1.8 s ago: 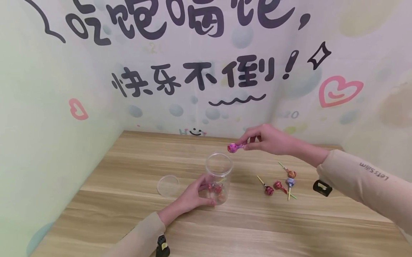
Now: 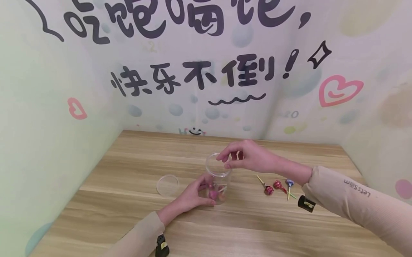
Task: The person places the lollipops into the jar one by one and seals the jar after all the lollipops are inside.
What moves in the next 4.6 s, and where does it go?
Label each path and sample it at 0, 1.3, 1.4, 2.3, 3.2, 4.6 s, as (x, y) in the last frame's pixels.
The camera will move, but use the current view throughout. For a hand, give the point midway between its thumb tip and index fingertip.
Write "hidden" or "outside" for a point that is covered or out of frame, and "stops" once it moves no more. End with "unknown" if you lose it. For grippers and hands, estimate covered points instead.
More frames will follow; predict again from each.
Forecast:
right hand: (220, 164) (243, 157) (247, 158) (280, 180) (287, 192) (300, 188)

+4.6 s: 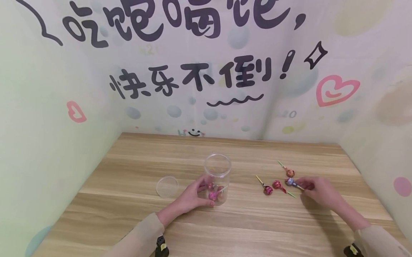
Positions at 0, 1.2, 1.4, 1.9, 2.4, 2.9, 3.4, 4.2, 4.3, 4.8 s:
blue lollipop: (290, 183) (272, 157) (265, 152) (240, 144) (217, 155) (212, 159) (216, 188) stops
right hand: (299, 188) (281, 159) (275, 154) (251, 146) (229, 154) (224, 159) (222, 160) (256, 156) (260, 159) (274, 173)

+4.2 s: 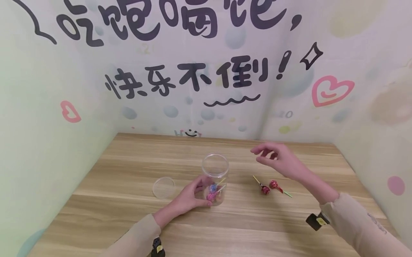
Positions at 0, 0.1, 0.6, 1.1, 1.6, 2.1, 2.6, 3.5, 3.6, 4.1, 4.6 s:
red lollipop with green stick: (274, 185) (274, 185) (274, 185) (274, 185) (273, 185) (273, 186) (271, 184) (259, 162) (254, 159) (234, 149) (217, 155)
right hand: (253, 156) (257, 159) (271, 173) (277, 184) (277, 191) (278, 192) (277, 189) (264, 163) (261, 160) (241, 151) (225, 155)

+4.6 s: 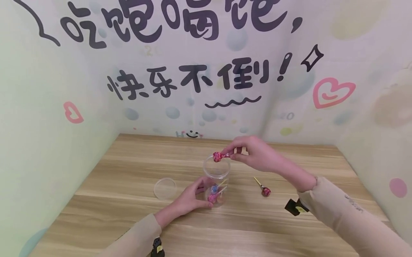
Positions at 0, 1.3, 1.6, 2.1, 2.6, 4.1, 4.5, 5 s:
red lollipop with green stick: (218, 156) (210, 165) (208, 192) stops
right hand: (226, 156) (217, 162) (217, 162) (223, 155) (239, 153) (258, 183) (262, 184) (271, 191)

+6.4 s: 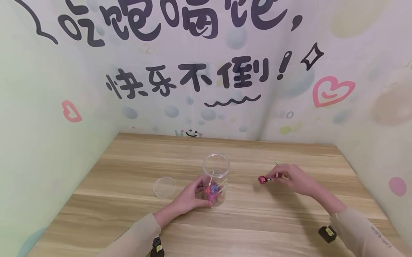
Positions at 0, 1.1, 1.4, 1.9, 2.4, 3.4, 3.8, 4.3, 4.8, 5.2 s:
dark red lollipop with yellow stick: (263, 179) (215, 156) (213, 157) hidden hidden hidden hidden hidden hidden hidden
orange lollipop: (286, 172) (286, 172) (286, 172) (286, 172) (286, 172) (286, 172) (286, 173) (280, 175) (276, 176) (275, 176)
right hand: (269, 179) (224, 157) (222, 158) (222, 158) (234, 150) (283, 158) (286, 167) (280, 173) stops

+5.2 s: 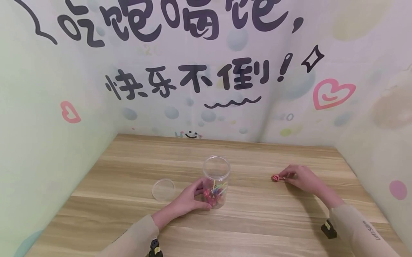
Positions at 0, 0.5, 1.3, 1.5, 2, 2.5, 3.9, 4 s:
orange lollipop: (276, 178) (271, 172) (250, 148) (241, 146) (217, 152) hidden hidden hidden
right hand: (281, 178) (276, 171) (257, 148) (249, 146) (226, 153) (218, 157) (230, 160) (230, 163)

